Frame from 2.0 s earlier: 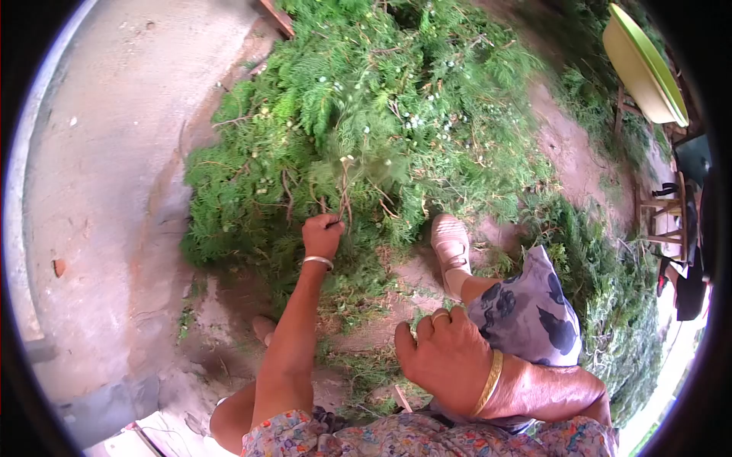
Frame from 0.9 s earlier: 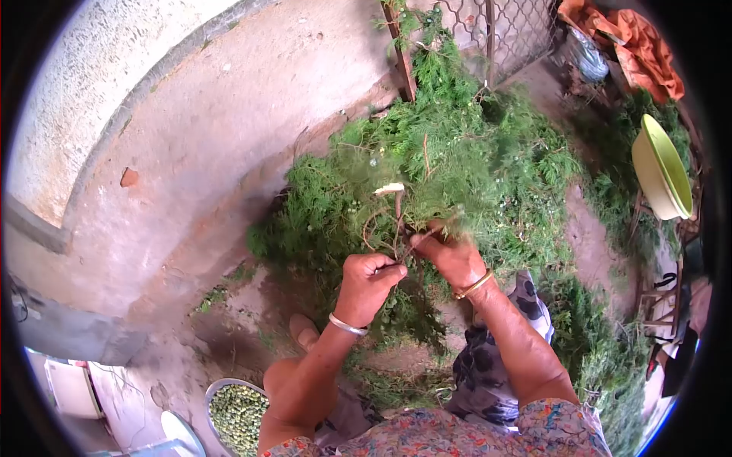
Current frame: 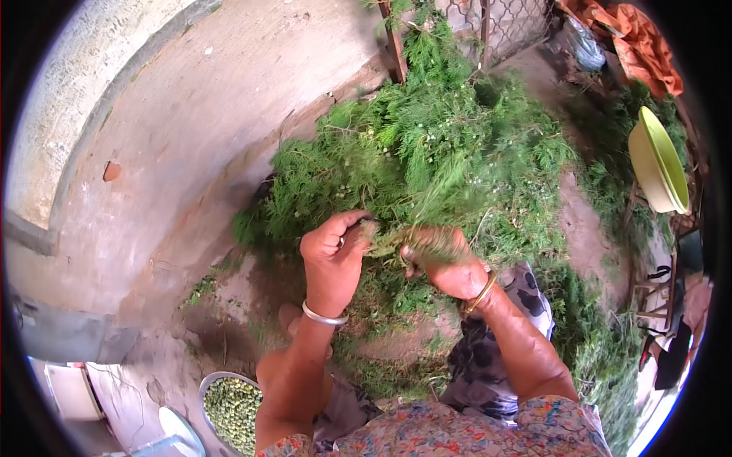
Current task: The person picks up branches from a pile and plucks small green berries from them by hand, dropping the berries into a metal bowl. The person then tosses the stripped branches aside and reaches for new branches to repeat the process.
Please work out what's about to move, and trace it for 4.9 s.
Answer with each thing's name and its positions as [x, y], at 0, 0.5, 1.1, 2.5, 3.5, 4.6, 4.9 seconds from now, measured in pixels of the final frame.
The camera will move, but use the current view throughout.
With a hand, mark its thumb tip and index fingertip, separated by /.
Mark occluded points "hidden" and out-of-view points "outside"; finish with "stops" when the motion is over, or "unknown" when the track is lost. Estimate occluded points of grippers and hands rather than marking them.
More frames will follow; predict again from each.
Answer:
green cypress branch: [440, 217] [410, 245] [466, 210] [415, 210] [413, 210] [413, 208] [407, 212]
handful of small green berries: hidden [391, 234] [358, 245] hidden hidden [377, 257] [354, 244]
left hand: [370, 228]/[365, 215] [390, 248]/[389, 242] [346, 221]/[355, 233] [437, 279]/[427, 275] [373, 230]/[361, 221] [375, 235]/[373, 232] [349, 225]/[345, 229]
right hand: [402, 250]/[392, 246] [396, 274]/[417, 285] [476, 213]/[489, 245] [416, 251]/[427, 258] [416, 246]/[419, 255] [420, 249]/[426, 258] [414, 257]/[421, 268]

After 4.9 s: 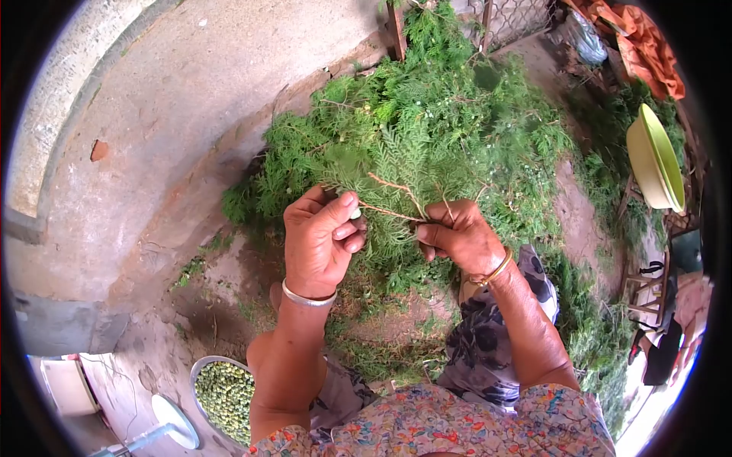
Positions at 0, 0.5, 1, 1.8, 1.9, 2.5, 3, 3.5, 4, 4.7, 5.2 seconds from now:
green cypress branch: [412, 183] [470, 150] [463, 173] [514, 161] [535, 158] [545, 172] [530, 167] [528, 176] [495, 176] [495, 169] [469, 186]
cypress sprig with berries: hidden hidden hidden hidden hidden [393, 222] [402, 228] [383, 183] [432, 193] [422, 196] [402, 217]
handful of small green berries: [355, 215] [258, 194] [281, 200] [319, 210] [338, 219] hidden hidden hidden hidden [355, 242] hidden
left hand: [350, 194]/[345, 199] [240, 180]/[254, 175] [413, 234]/[401, 237] [300, 186]/[322, 183] [320, 184]/[341, 194] [399, 247]/[397, 247] [400, 248]/[394, 251] [391, 209]/[389, 209] [430, 243]/[431, 227] [358, 211]/[363, 215] [367, 214]/[370, 223]
right hand: [417, 232]/[424, 244] [479, 190]/[486, 211] [465, 198]/[461, 215] [512, 182]/[511, 198] [527, 184]/[527, 203] [537, 191]/[544, 212] [525, 189]/[534, 216] [510, 199]/[500, 214] [456, 207]/[446, 209] [463, 215]/[465, 212] [440, 234]/[444, 216]

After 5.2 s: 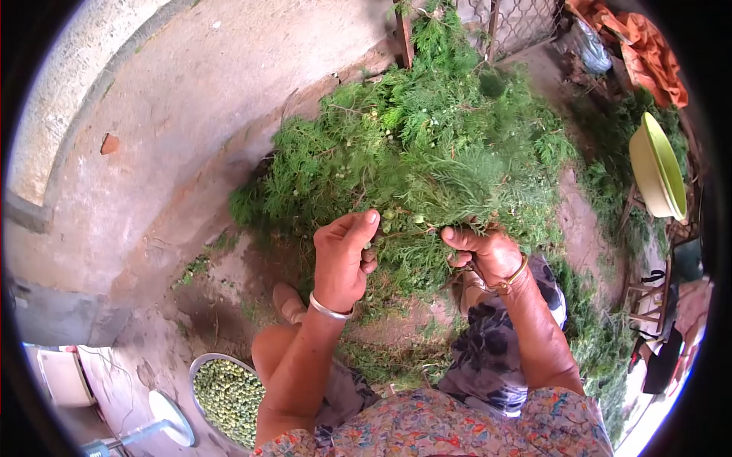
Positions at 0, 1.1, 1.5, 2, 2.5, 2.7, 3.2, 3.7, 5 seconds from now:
green cypress branch: [471, 189] [452, 196] [475, 191] [462, 197] [465, 201] [477, 197] [494, 197] [467, 205] [456, 218]
cypress sprig with berries: [406, 217] [402, 237] [418, 228] [410, 240] [412, 243] [422, 247] [424, 249] [417, 252] [412, 260]
handful of small green berries: hidden hidden [347, 258] [365, 263] [357, 260] [354, 259] [346, 255] [355, 265] hidden
left hand: [373, 213]/[375, 222] [361, 217]/[358, 218] [353, 223]/[354, 232] [382, 235]/[380, 243] [382, 235]/[380, 242] [330, 214]/[333, 228] [350, 223]/[357, 228] [376, 236]/[383, 216] [383, 248]/[382, 237]
right hand: [442, 234]/[446, 217] [434, 240]/[440, 235] [454, 234]/[456, 228] [436, 247]/[438, 237] [440, 252]/[443, 236] [467, 241]/[472, 232] [472, 254]/[472, 243] [457, 261]/[459, 254] [442, 271]/[442, 257]

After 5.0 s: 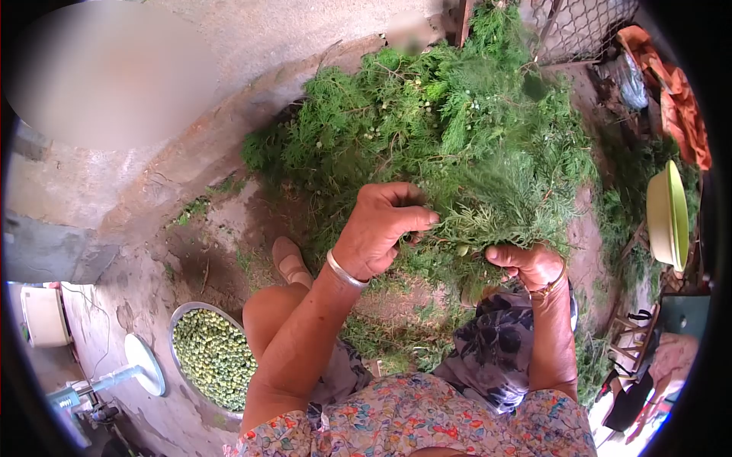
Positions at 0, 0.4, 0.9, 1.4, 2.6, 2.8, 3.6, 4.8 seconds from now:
green cypress branch: [509, 203] [524, 198] [546, 207] [526, 209] [527, 203] [530, 185] [506, 194] [524, 198]
cypress sprig with berries: [457, 236] [463, 230] [486, 239] [475, 241] [471, 237] [477, 219] [468, 225] [471, 209]
handful of small green berries: hidden hidden [407, 231] hidden [396, 234] [367, 204] hidden hidden
left hand: [433, 217]/[432, 206] [402, 193]/[402, 187] [412, 180]/[428, 205] [446, 228]/[442, 220] [412, 196]/[420, 196] [366, 167]/[381, 161] [454, 224]/[451, 219] [465, 248]/[464, 245]
right hand: [486, 254]/[485, 240] [497, 246]/[495, 223] [527, 257]/[519, 228] [504, 260]/[495, 245] [504, 254]/[496, 232] [509, 238]/[501, 224] [482, 240]/[473, 238] [500, 232]/[484, 227]

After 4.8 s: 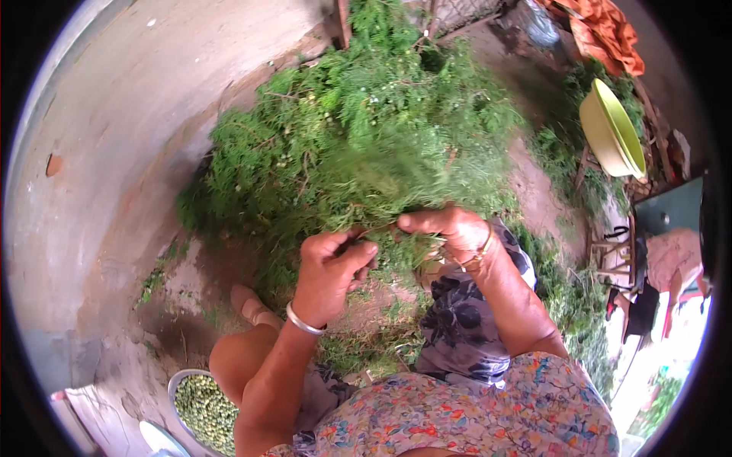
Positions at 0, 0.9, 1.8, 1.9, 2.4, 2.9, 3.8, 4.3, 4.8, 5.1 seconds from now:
green cypress branch: [417, 177] [501, 144] hidden hidden hidden hidden hidden hidden hidden hidden
cypress sprig with berries: [366, 208] [465, 162] hidden hidden hidden hidden hidden hidden hidden hidden
handful of small green berries: hidden [310, 260] [406, 350] [415, 377] [382, 429] [366, 425] [345, 416] [350, 413] [354, 410] [242, 449]
left hand: [372, 247]/[373, 244] [306, 225]/[319, 236] [411, 326]/[428, 305] [419, 359]/[438, 330] [382, 414]/[404, 396] [361, 408]/[372, 407] [311, 410]/[346, 387] [307, 404]/[353, 383] [323, 400]/[350, 384] [219, 444]/[229, 435]
right hand: [400, 220]/[388, 220] [485, 196]/[471, 178] [582, 340]/[591, 330] [563, 342]/[574, 324] [393, 411]/[393, 409] [376, 404]/[375, 400] [393, 402]/[388, 395] [385, 398]/[371, 401] [394, 392]/[390, 390] [391, 382]/[388, 380]

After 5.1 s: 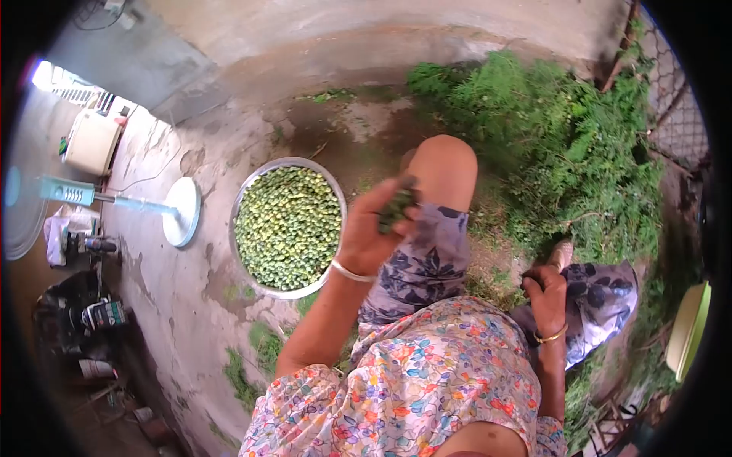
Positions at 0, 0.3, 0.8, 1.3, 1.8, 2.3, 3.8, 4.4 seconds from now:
handful of small green berries: [396, 208] [258, 204] hidden hidden hidden hidden hidden hidden
left hand: [384, 183]/[406, 185] [243, 188]/[261, 189] [283, 154]/[288, 155] [553, 153]/[546, 154] [514, 240]/[510, 240] [474, 287]/[474, 285] [527, 188]/[531, 174] [551, 249]/[552, 238]
right hand: [528, 281]/[526, 278] [520, 284]/[520, 281] [548, 279]/[551, 273] [615, 205]/[621, 211] [616, 214]/[621, 212] [613, 216]/[617, 209] [600, 243]/[602, 234] [597, 244]/[599, 235]

